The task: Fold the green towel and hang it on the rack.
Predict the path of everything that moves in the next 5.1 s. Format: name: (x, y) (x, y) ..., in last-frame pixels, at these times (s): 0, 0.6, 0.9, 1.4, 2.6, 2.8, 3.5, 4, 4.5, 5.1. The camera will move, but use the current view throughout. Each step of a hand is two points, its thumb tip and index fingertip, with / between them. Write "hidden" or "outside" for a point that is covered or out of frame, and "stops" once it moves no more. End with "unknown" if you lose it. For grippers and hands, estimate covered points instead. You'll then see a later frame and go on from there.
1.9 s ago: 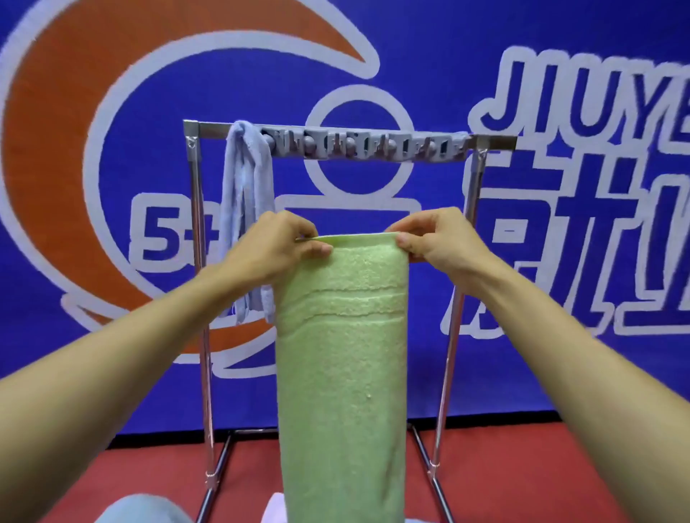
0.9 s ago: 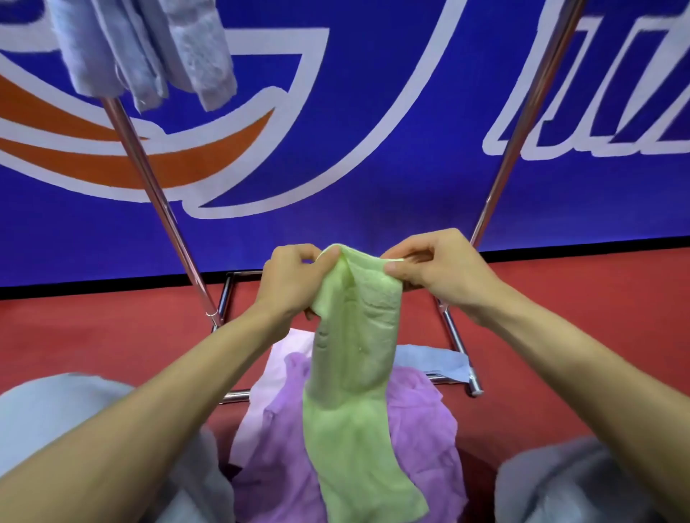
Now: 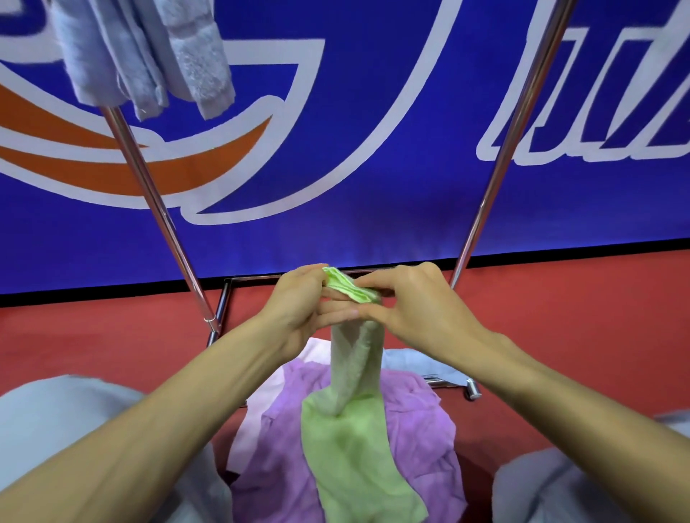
green towel: (349, 410) (364, 400) (368, 387) (377, 334) (388, 258) (387, 290) (377, 312) (386, 310) (353, 330) (370, 340)
left hand: (327, 283)/(348, 275) (373, 276)/(354, 258) (377, 244)/(364, 257) (379, 108)/(366, 141) outside (275, 60)/(286, 95) (340, 261)/(364, 286) (364, 258)/(367, 270) (374, 270)/(368, 280) (363, 287)/(354, 293)
right hand: (350, 306)/(346, 292) (395, 264)/(380, 257) (401, 245)/(392, 230) (395, 199)/(363, 222) (403, 193)/(392, 256) (388, 213)/(401, 264) (393, 254)/(378, 244) (407, 236)/(398, 233) (398, 252)/(399, 264) (360, 273)/(388, 308)

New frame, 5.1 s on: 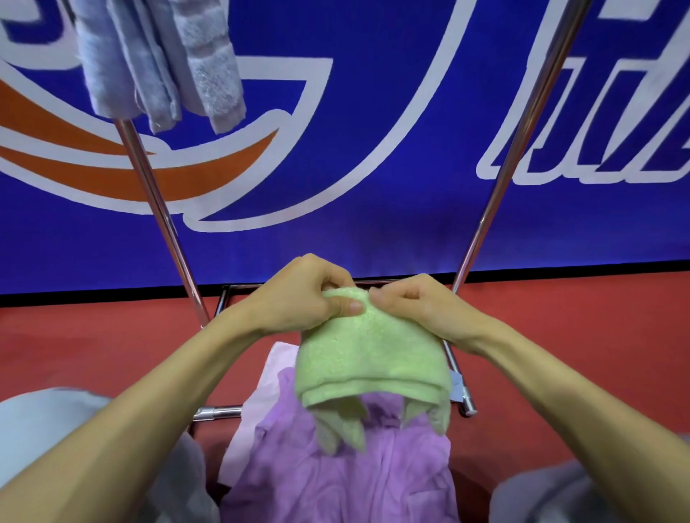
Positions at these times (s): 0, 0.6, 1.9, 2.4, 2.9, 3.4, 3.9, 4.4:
green towel: (371, 356) (370, 321) outside outside outside outside (248, 102) (248, 102)
left hand: (365, 303)/(356, 308) (366, 302)/(368, 313) outside unknown
right hand: (363, 289)/(390, 325) (410, 225)/(407, 270) outside outside outside outside outside (389, 189)/(395, 199)

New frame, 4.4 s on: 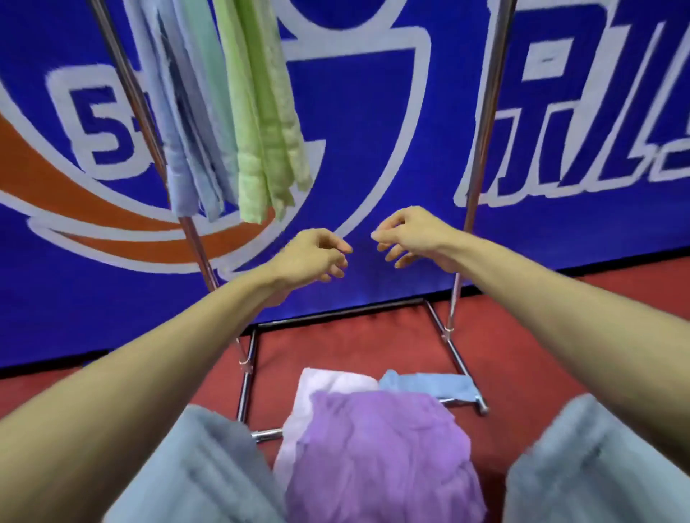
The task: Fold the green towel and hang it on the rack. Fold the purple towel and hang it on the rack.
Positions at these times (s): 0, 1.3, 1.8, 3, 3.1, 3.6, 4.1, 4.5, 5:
purple towel: (379, 458) (379, 458) (396, 454) (351, 346) (349, 341) (344, 345) (339, 346) (356, 354) (359, 373)
left hand: (336, 257)/(349, 255) (413, 423)/(416, 414) (402, 403)/(401, 389) (343, 268)/(331, 278) (338, 267)/(322, 279) (307, 256)/(307, 272) (281, 259)/(285, 268) (338, 289)/(344, 296) (370, 313)/(371, 317)
right hand: (372, 234)/(377, 240) (438, 494)/(432, 468) (418, 440)/(414, 439) (369, 316)/(376, 317) (371, 320)/(382, 322) (382, 336)/(405, 347) (397, 338)/(423, 338) (395, 292)/(388, 287) (373, 307)/(371, 299)

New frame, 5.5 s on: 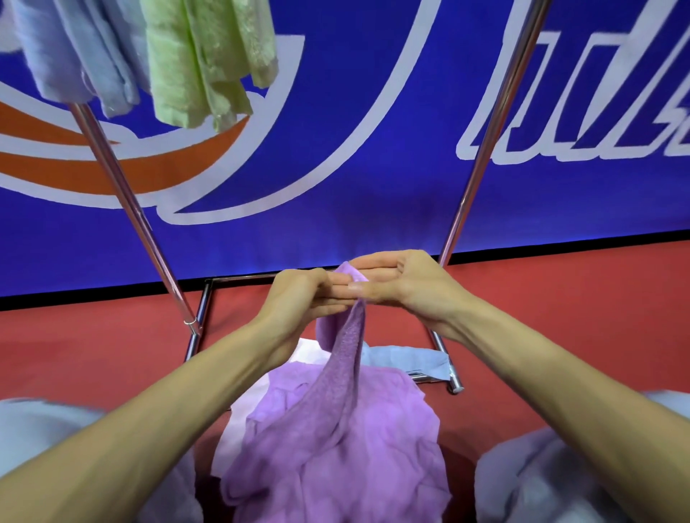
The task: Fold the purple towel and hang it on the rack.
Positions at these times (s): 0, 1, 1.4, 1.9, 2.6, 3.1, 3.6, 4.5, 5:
purple towel: (329, 388) (337, 368) (334, 359) (336, 292) (352, 190) (353, 340) (351, 357) (347, 369) (358, 359)
left hand: (328, 292)/(354, 285) (331, 275)/(333, 282) (334, 268)/(328, 274) (296, 187)/(286, 202) outside (314, 207)/(312, 219) (323, 270)/(326, 281) (330, 287)/(345, 290) (333, 291)/(333, 273)
right hand: (349, 291)/(347, 270) (379, 272)/(357, 259) (378, 254)/(367, 256) (375, 105)/(353, 90) outside (413, 205)/(408, 200) (372, 273)/(369, 269) (344, 309)/(341, 295) (373, 267)/(364, 263)

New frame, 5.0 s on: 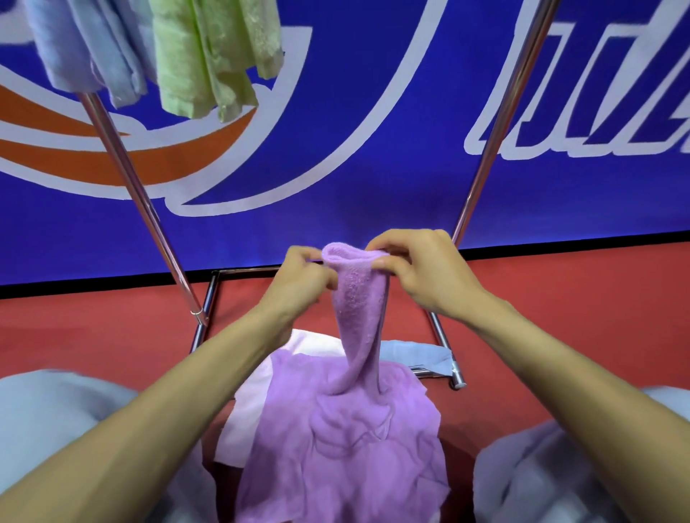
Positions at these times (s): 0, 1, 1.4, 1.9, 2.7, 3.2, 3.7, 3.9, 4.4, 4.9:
purple towel: (358, 350) (372, 278) (423, 181) (375, 144) (409, 255) (394, 212) (392, 111) (378, 147) (440, 34) outside
left hand: (335, 282)/(335, 265) (395, 71)/(385, 79) outside unknown
right hand: (375, 259)/(367, 255) (408, 154)/(385, 206) (463, 25)/(412, 129) (411, 71)/(402, 173) outside/(376, 44) outside outside outside outside unknown

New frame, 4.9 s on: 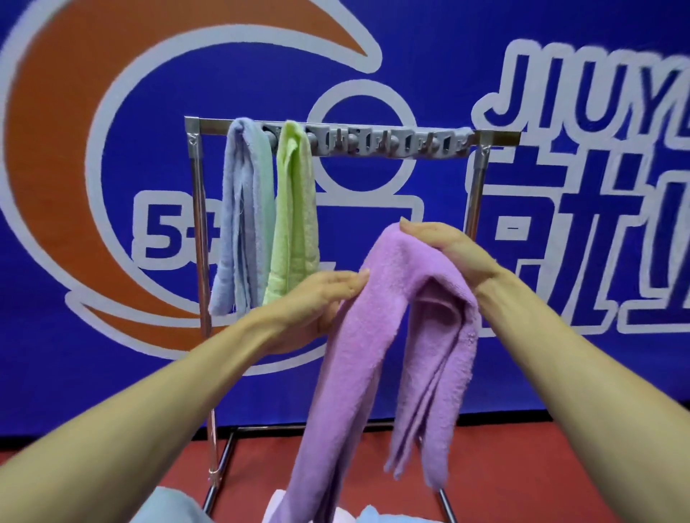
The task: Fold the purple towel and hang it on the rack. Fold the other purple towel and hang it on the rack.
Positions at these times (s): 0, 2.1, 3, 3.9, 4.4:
purple towel: (377, 318) (343, 225) (337, 235) (337, 235) hidden
left hand: (376, 283)/(383, 299) (338, 163)/(329, 171) (318, 217)/(326, 208) (344, 479)/(349, 483) outside
right hand: (396, 226)/(400, 248) (341, 138)/(351, 168) (371, 216)/(359, 219) (375, 452)/(368, 460) outside

